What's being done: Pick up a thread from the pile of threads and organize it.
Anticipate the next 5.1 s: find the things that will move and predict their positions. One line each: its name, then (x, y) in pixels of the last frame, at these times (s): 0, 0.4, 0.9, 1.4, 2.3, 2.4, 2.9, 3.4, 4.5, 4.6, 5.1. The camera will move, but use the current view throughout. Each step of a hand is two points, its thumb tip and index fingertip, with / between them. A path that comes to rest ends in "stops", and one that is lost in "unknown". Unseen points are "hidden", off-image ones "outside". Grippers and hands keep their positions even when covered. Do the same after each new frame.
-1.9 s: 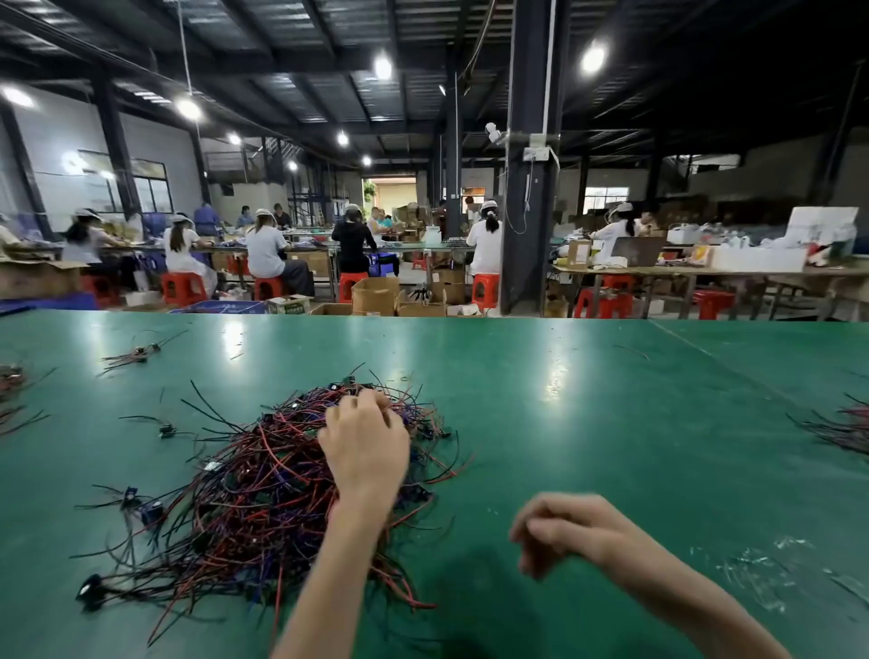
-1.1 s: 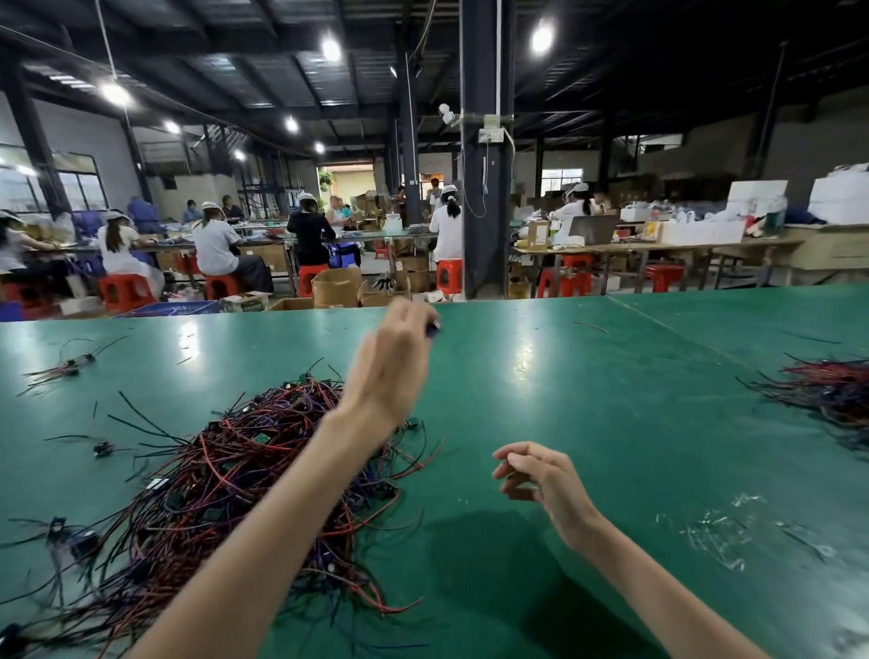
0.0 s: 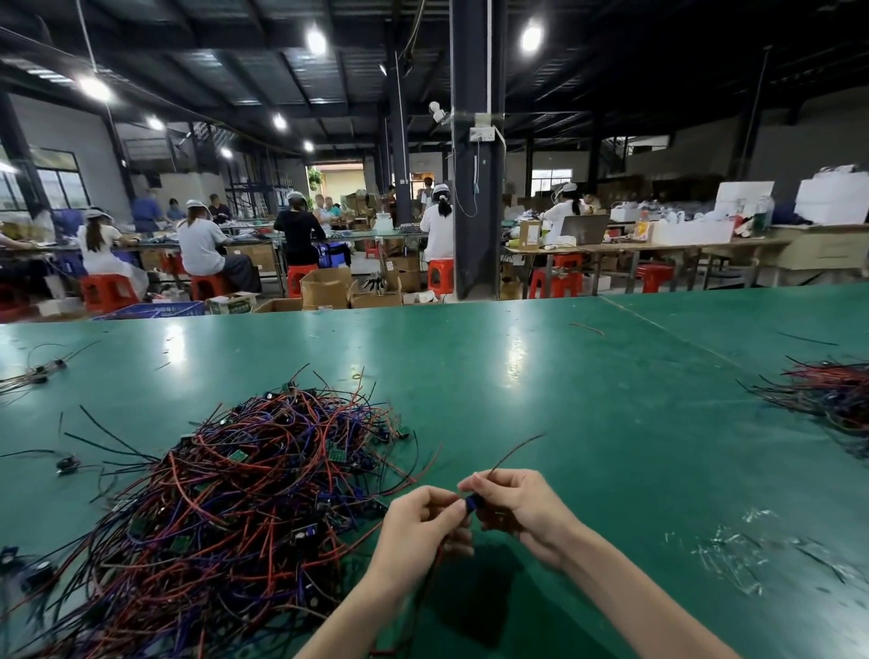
small circuit module with wire leads: (471, 503) (470, 522) (466, 517) (464, 534) (440, 495) (440, 495) (446, 488) (437, 494) (439, 486) (436, 483) (429, 485)
left hand: (461, 510)/(461, 513) (457, 510)/(460, 522) (472, 514)/(470, 533) (470, 525)/(476, 534) (437, 484)/(451, 484) (435, 481)/(449, 480) (443, 483)/(450, 489) (432, 473)/(438, 506) (448, 490)/(451, 493) (446, 486)/(452, 495) (437, 482)/(446, 499)
right hand: (465, 481)/(461, 492) (461, 499)/(468, 510) (457, 494)/(463, 507) (462, 489)/(462, 504) (424, 516)/(424, 519) (426, 523)/(429, 528) (444, 511)/(442, 519) (435, 509)/(429, 527) (479, 529)/(475, 538) (477, 539)/(477, 544) (495, 548)/(512, 542)

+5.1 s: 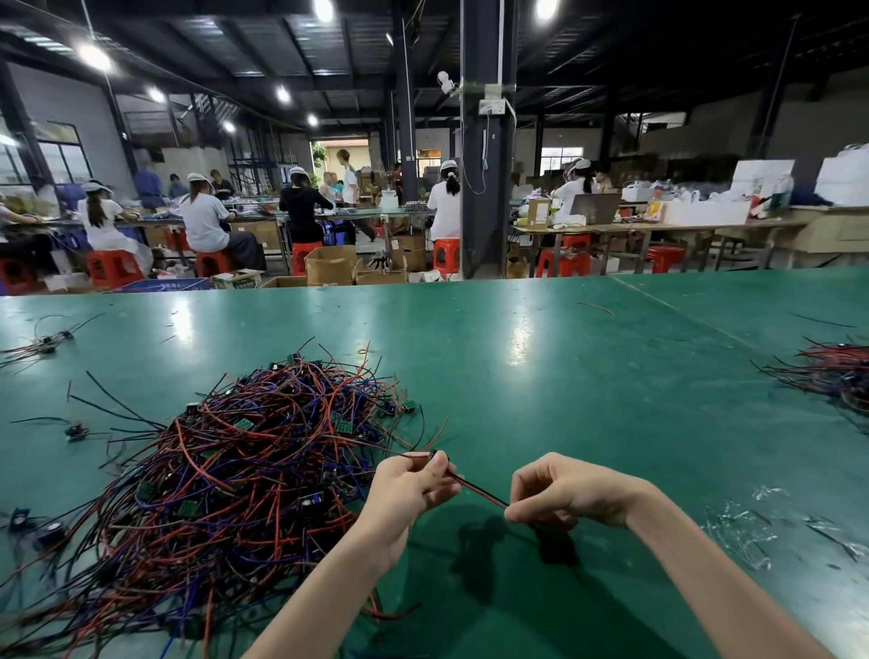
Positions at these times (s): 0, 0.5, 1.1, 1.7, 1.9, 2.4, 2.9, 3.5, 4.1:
small circuit module with wire leads: (436, 457) (438, 460) (424, 459) (436, 448) (418, 446) (427, 450) (456, 468) (532, 395) (590, 434)
left hand: (444, 454)/(453, 470) (443, 457)/(451, 467) (429, 455)/(435, 464) (438, 450)/(444, 451) (422, 445)/(429, 449) (430, 447)/(437, 451) (455, 457)/(461, 466) (455, 466)/(468, 477) (460, 485)/(474, 490)
right hand: (502, 519)/(520, 514) (521, 526)/(535, 511) (521, 508)/(528, 508) (527, 502)/(537, 505) (529, 497)/(530, 496) (536, 471)/(528, 475) (454, 477)/(457, 458) (532, 400)/(534, 397) (596, 432)/(601, 427)

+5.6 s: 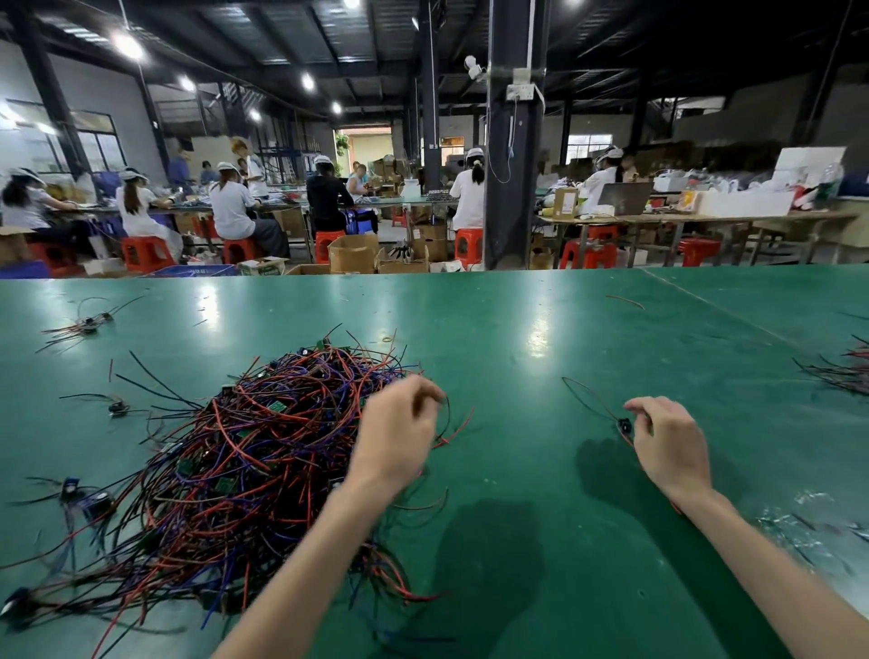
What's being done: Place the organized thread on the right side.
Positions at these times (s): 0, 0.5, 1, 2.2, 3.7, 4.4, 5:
small circuit module with wire leads: hidden hidden (491, 326) (492, 429) (436, 429) (425, 418) (425, 421)
left hand: (427, 397)/(440, 394) (342, 382)/(349, 394) (420, 328)/(439, 329) (485, 409)/(500, 422) (431, 402)/(440, 409) (416, 394)/(427, 398) (415, 394)/(428, 405)
right hand: (646, 417)/(631, 410) (650, 418)/(632, 416) (596, 410)/(578, 407) (514, 442)/(512, 436) (499, 503)/(517, 501) (517, 478)/(539, 481) (527, 478)/(534, 480)

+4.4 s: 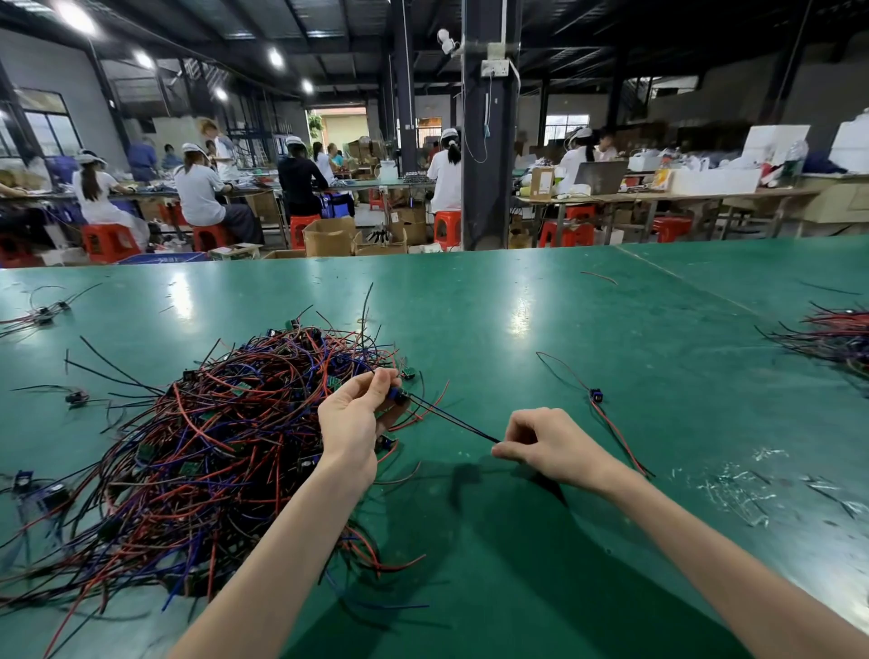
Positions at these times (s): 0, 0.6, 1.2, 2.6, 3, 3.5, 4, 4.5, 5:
small circuit module with wire leads: (395, 394) (396, 397) (428, 397) (449, 432) (445, 452) (442, 470) (456, 474) (505, 420) (611, 373)
left hand: (385, 370)/(396, 373) (385, 370)/(398, 381) (413, 372)/(426, 381) (450, 405)/(452, 413) (410, 376)/(413, 381) (367, 366)/(370, 367) (374, 363)/(369, 369) (385, 366)/(391, 377) (406, 405)/(424, 422)
right hand: (489, 450)/(511, 451) (499, 449)/(506, 450) (509, 446)/(517, 447) (444, 445)/(455, 448) (443, 465)/(459, 469) (443, 483)/(456, 484) (459, 485)/(469, 485) (513, 433)/(512, 433) (608, 380)/(624, 386)

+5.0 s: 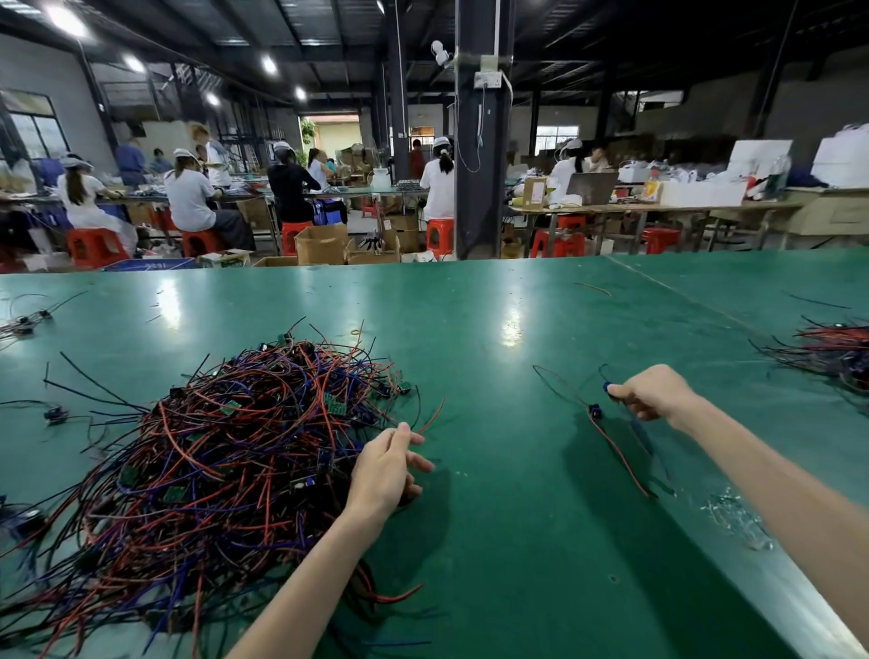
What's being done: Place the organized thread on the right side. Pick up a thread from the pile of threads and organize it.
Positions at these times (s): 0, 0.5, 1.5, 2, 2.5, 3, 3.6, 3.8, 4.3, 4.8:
small circuit module with wire leads: (611, 389) (601, 406) stops
small circuit module with wire leads: hidden hidden (325, 420) (431, 344) (492, 433) (469, 448) (477, 453) (472, 454) (466, 476) (463, 487)
left hand: (403, 422)/(422, 440) (409, 426)/(429, 448) (419, 455)/(417, 456) (418, 435)/(424, 428) (480, 444)/(483, 447) (462, 451)/(475, 457) (471, 463)/(488, 476) (464, 447)/(500, 472) (468, 461)/(483, 467) (474, 467)/(485, 474)
right hand: (607, 395)/(624, 402) (604, 407)/(606, 391) (315, 421)/(321, 420) (431, 318)/(431, 316) (476, 408)/(467, 408) (470, 454)/(459, 439) (477, 432)/(471, 439) (471, 442)/(476, 446) (469, 443)/(478, 448) (462, 455)/(472, 455)

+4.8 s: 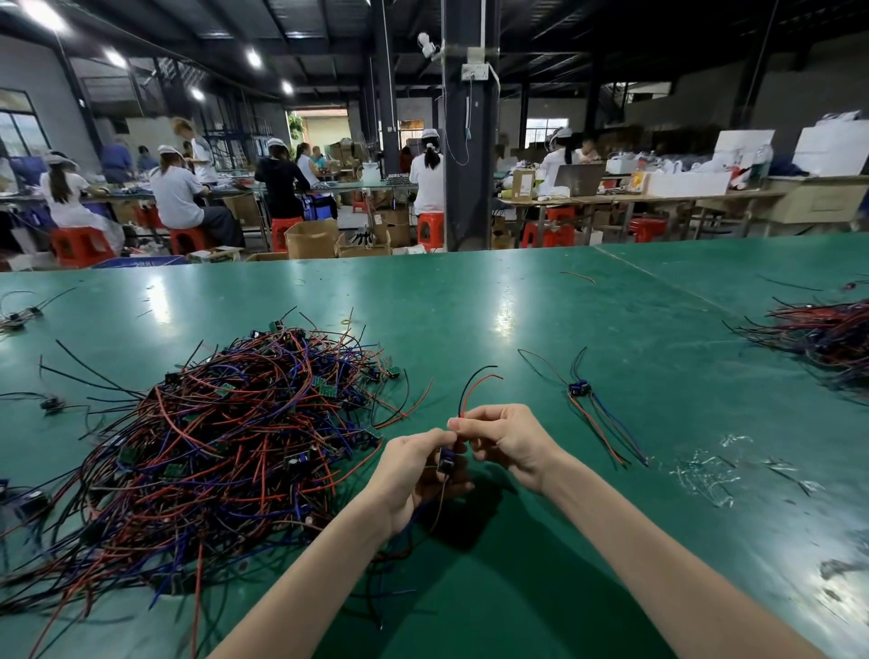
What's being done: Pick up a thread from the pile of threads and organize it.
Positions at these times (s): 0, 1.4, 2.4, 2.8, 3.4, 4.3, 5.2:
left hand: (458, 440)/(468, 446) (461, 452)/(461, 460) (465, 455)/(461, 463) (462, 449)/(465, 459) (463, 441)/(470, 451) (444, 443)/(449, 452) (468, 454)/(468, 463)
right hand: (446, 430)/(455, 430) (501, 382)/(501, 390) (512, 380)/(514, 386) (503, 377)/(502, 381) (453, 384)/(453, 387) (454, 380)/(448, 382) (483, 387)/(485, 390)

